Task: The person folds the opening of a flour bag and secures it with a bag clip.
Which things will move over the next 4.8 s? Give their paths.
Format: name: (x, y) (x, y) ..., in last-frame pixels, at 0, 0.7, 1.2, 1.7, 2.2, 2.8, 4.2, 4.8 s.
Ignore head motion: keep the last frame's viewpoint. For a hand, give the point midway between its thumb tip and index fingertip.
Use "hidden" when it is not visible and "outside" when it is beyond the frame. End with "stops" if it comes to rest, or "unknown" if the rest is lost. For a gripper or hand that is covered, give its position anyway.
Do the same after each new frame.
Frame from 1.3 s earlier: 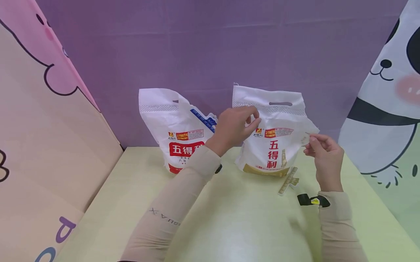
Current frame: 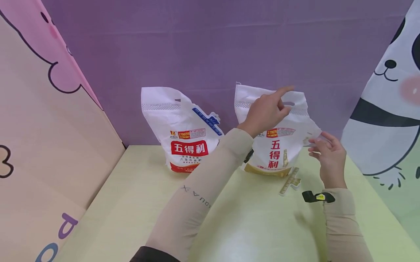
left hand: (284, 100) (290, 99) (291, 102) (292, 105) (291, 106) (291, 106) (293, 109) (286, 108)
right hand: (307, 134) (304, 133) (305, 133) (301, 131) stops

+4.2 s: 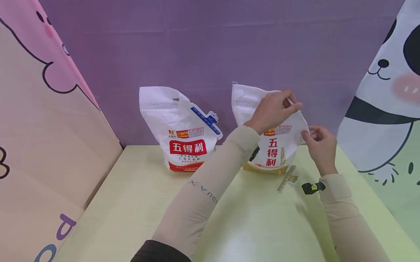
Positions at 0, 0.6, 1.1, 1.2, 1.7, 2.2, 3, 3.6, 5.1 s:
left hand: (290, 108) (283, 107) (279, 107) (278, 107) (277, 108) stops
right hand: (296, 131) (296, 132) (289, 135) (289, 133) (289, 118) (282, 115) (280, 116) (281, 118) (292, 131)

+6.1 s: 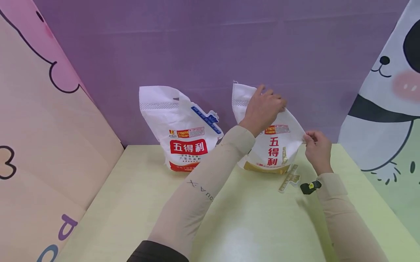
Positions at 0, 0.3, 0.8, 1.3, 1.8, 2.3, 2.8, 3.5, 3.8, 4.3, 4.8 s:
gold and white bag clip: (289, 178) (289, 178) (289, 178) (289, 178) (289, 178) (289, 178) (289, 178) (287, 176) (290, 177) (299, 175) (303, 165)
right hand: (297, 135) (296, 134) (295, 134) (296, 136) (297, 136) (296, 148) (288, 169) (287, 179) (289, 177) (297, 168) (302, 162)

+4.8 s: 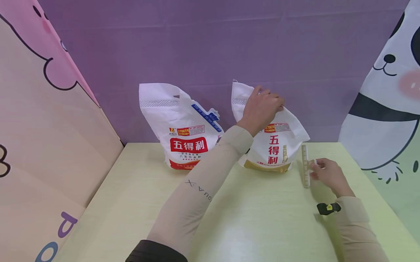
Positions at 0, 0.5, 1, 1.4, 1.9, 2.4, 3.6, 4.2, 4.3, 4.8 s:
gold and white bag clip: (306, 165) (313, 159) (320, 146) (320, 136) (313, 129) (311, 127) (301, 123) (299, 124) stops
right hand: (304, 162) (310, 157) (318, 145) (320, 137) (315, 129) (313, 126) (304, 121) (301, 123) stops

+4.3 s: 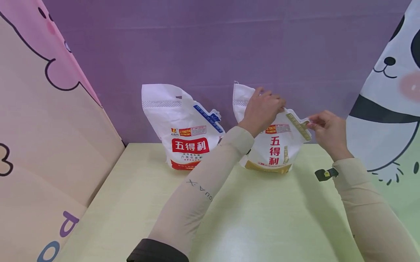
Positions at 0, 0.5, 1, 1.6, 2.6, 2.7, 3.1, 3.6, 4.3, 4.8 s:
left hand: (276, 109) (276, 109) (276, 109) (275, 109) (276, 110) (276, 110) (276, 111) (275, 111) (277, 116) (264, 142)
right hand: (301, 123) (299, 124) (298, 124) (297, 124) (296, 123) (296, 123) (296, 123) (299, 125) (299, 136) (283, 148)

